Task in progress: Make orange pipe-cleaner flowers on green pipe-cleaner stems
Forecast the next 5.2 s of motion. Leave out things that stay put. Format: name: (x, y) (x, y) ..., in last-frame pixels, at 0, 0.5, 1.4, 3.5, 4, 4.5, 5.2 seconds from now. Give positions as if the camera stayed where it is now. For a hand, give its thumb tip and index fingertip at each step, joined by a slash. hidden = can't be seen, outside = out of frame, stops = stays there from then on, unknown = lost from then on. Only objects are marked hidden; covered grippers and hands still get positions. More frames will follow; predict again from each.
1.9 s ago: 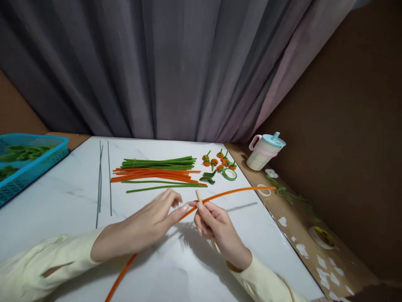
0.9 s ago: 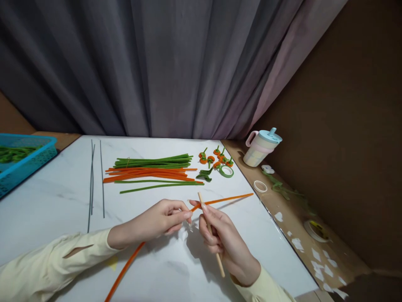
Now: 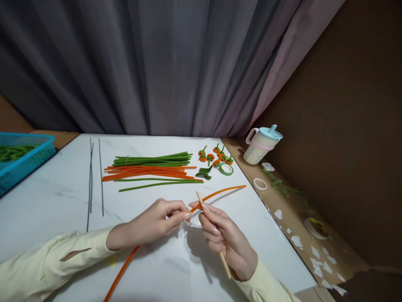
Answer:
orange pipe cleaner: (190, 212) (182, 204) (198, 215) hidden hidden (206, 147) hidden
wooden stick: (214, 235) (236, 220) (269, 195) hidden (280, 170) hidden hidden
left hand: (193, 213)/(184, 225) (168, 198)/(165, 206) (185, 209)/(183, 208) unknown
right hand: (201, 206)/(191, 207) (229, 212)/(222, 220) (156, 180)/(155, 168) unknown

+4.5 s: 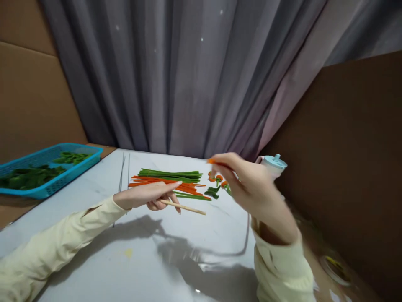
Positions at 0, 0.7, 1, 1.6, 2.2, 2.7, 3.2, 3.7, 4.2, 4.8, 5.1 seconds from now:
orange pipe cleaner: (212, 161) (121, 140) (140, 137) (146, 161) (127, 151) (116, 173) (115, 157) (127, 143) (147, 161) (146, 168) (146, 169)
wooden stick: (179, 206) (74, 201) (112, 191) (142, 185) (151, 185) (155, 182) (169, 186) (170, 189) (168, 188) (166, 184) (169, 184)
left hand: (185, 185)/(182, 214) (153, 157)/(149, 195) (151, 156)/(152, 190) (169, 176)/(159, 191) (169, 180)/(157, 199) (169, 184)/(165, 196) (169, 185)/(161, 195) (169, 186)/(154, 198) (170, 185)/(158, 188) (169, 193)/(170, 189) (168, 191)/(169, 191)
right hand: (222, 166)/(213, 168) (133, 192)/(131, 184) (163, 200)/(149, 189) (158, 198)/(161, 184) (165, 193)/(171, 194) (166, 186)/(174, 195) (168, 190)/(171, 196) (171, 190)/(171, 196) (170, 188)/(175, 197) (172, 184)/(176, 190) (171, 188)/(176, 193)

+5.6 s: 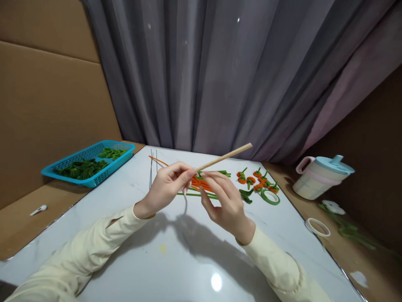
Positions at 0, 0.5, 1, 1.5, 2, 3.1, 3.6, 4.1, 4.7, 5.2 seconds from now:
orange pipe cleaner: (195, 182) (203, 204) (265, 211) (270, 217) (253, 235) (238, 244) (207, 224) (206, 216) (230, 233) (261, 227)
wooden stick: (221, 159) (218, 179) (209, 183) (212, 188) (221, 204) (237, 219) (207, 152) (159, 110) (207, 152) (214, 182)
green pipe cleaner: (198, 195) (198, 195) (198, 195) (198, 195) (198, 195) (198, 195) (209, 240) (200, 250) hidden hidden
left hand: (196, 171)/(195, 178) (199, 181)/(200, 186) (201, 183)/(194, 189) (198, 180)/(200, 182) (199, 191)/(203, 196) (195, 189)/(210, 192) (180, 155)/(183, 159) (160, 144)/(161, 136) (191, 169)/(191, 175) (194, 182)/(198, 187)
right hand: (203, 194)/(200, 180) (205, 193)/(200, 201) (220, 188)/(208, 190) (223, 189)/(212, 191) (223, 186)/(214, 196) (200, 188)/(203, 203) (219, 192)/(218, 194) (217, 219)/(212, 218) (203, 185)/(199, 185) (210, 203)/(206, 211)

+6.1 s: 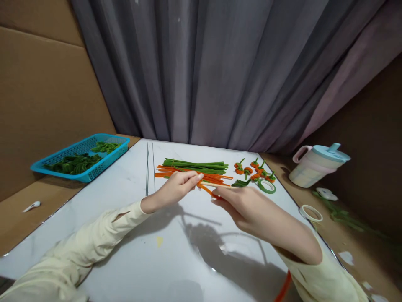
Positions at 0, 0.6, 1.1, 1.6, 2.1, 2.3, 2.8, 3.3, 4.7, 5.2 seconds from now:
orange pipe cleaner: (288, 277) (267, 241) (282, 215) (289, 220) (291, 222) (288, 221) (285, 220) (298, 219) (241, 220) (258, 174)
wooden stick: (217, 185) (225, 194) (221, 190) (219, 189) (219, 191) (218, 191) (216, 196) (221, 211) (216, 188) (215, 190)
left hand: (203, 175)/(192, 188) (203, 184)/(205, 187) (205, 187)/(208, 183) (206, 177)/(207, 183) (202, 178)/(201, 191) (200, 180)/(203, 184) (196, 181)/(200, 188) (200, 182)/(200, 191) (206, 178)/(198, 177) (204, 178)/(196, 178)
right hand: (218, 201)/(221, 209) (218, 189)/(222, 193) (217, 189)/(213, 187) (214, 188)/(214, 195) (213, 189)/(211, 193) (213, 189)/(213, 196) (205, 193)/(208, 196) (213, 184)/(206, 188) (210, 185)/(204, 195) (207, 183)/(203, 193)

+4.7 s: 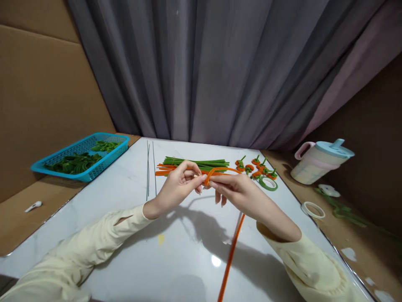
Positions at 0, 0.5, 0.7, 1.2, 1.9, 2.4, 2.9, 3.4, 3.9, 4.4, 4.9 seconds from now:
orange pipe cleaner: (242, 218) (260, 172) (280, 178) (282, 180) (304, 190) (301, 187) (271, 172) (255, 172) (257, 177) (239, 179) (225, 210)
wooden stick: (217, 186) (216, 188) (215, 187) (215, 189) (219, 195) (221, 196) (218, 197) (219, 199) (217, 199) (214, 199) (225, 206)
left hand: (206, 176)/(198, 175) (205, 176)/(196, 176) (205, 177)/(196, 176) (205, 179)/(197, 179) (208, 186)/(200, 185) (211, 188)/(212, 192) (204, 188)/(200, 198) (206, 189)/(202, 198) (205, 188)/(199, 197) (200, 186)/(191, 193) (206, 192)/(199, 201)
right hand: (211, 183)/(205, 193) (207, 182)/(204, 192) (207, 182)/(205, 194) (209, 184)/(210, 197) (214, 192)/(216, 203) (217, 194)/(215, 204) (212, 194)/(213, 201) (215, 194)/(217, 199) (211, 191)/(216, 200) (209, 191)/(207, 197) (208, 198)/(204, 187)

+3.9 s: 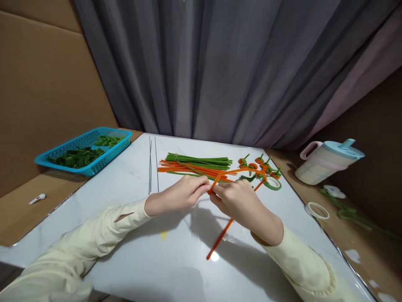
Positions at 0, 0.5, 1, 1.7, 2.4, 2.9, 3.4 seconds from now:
orange pipe cleaner: (264, 176) (245, 178) (230, 208) (248, 222) (249, 222) (249, 239) (255, 248)
wooden stick: (221, 197) (218, 197) (230, 205) (254, 223) (265, 241) (258, 232) (261, 218)
left hand: (210, 185)/(203, 194) (204, 184)/(195, 190) (211, 189)/(203, 198) (216, 200)/(214, 207) (214, 223)/(223, 226) (210, 218)/(217, 216) (205, 208)/(226, 206)
right hand: (215, 188)/(221, 198) (213, 189)/(211, 194) (213, 195)/(209, 185) (217, 192)/(220, 202) (218, 210)/(222, 213) (213, 207)/(217, 203) (210, 203)/(213, 212)

